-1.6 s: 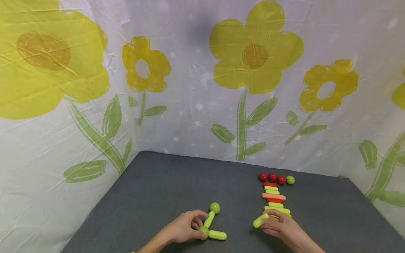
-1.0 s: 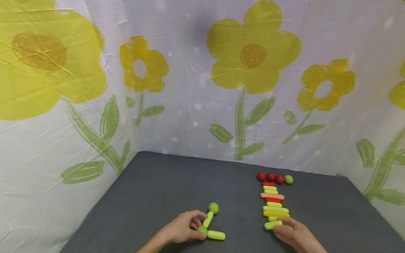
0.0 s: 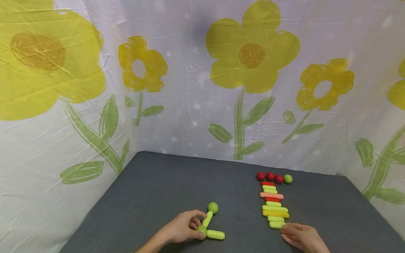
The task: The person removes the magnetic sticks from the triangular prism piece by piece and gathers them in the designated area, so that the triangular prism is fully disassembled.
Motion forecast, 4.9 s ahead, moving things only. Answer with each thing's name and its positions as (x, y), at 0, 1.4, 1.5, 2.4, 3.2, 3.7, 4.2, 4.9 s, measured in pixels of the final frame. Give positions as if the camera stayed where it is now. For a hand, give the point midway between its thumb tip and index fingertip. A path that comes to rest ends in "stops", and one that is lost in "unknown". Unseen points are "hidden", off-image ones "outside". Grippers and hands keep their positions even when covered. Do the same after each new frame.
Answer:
right hand: (277, 225) (256, 224) (253, 225) (226, 223) (210, 227) (207, 232) (207, 234) (210, 234)

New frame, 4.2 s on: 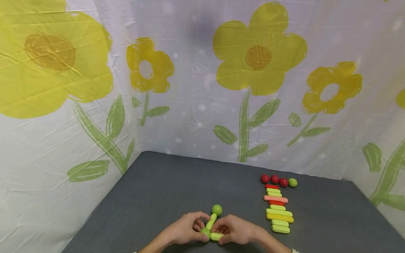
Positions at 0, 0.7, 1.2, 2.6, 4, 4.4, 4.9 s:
short light green magnetic stick: (218, 237) (222, 236) (227, 225) (262, 224) (280, 234) stops
right hand: (210, 236) (214, 236) (219, 222) (258, 215) (277, 232) (279, 233) (276, 231)

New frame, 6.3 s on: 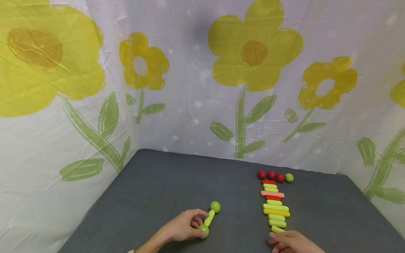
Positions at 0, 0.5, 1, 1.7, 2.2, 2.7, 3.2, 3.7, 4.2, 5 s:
right hand: (263, 237) (270, 234) (262, 226) (239, 208) (224, 201) (215, 202) stops

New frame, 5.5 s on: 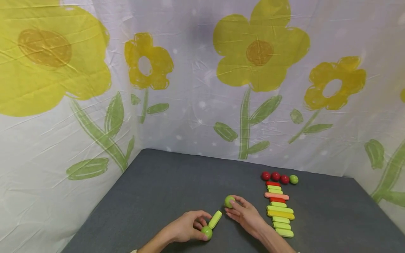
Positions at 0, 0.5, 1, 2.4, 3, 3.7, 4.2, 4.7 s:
green magnetic ball: (230, 202) (247, 196) (275, 188) (308, 183) (306, 184) stops
right hand: (224, 196) (243, 190) (270, 182) (301, 178) (302, 180) (300, 180) (299, 179) (304, 180)

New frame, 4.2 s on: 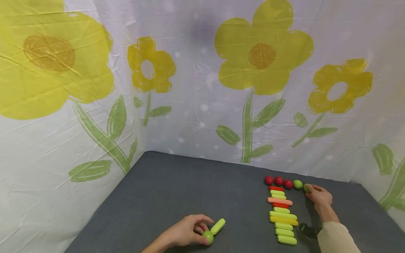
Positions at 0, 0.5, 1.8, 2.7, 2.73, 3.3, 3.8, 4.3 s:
right hand: (304, 184) (308, 185) (287, 187) (254, 200) (252, 201) (229, 212) (217, 220) (214, 223)

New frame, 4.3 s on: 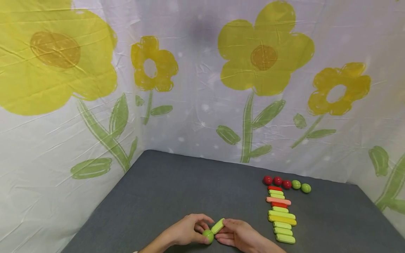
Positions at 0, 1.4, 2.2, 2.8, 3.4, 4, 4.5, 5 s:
short light green magnetic stick: (218, 226) (221, 225) (227, 222) (253, 220) (276, 227) (283, 237) (284, 244) (286, 245)
right hand: (214, 221) (216, 220) (222, 210) (249, 210) (274, 219) (281, 232) (283, 240) (286, 245)

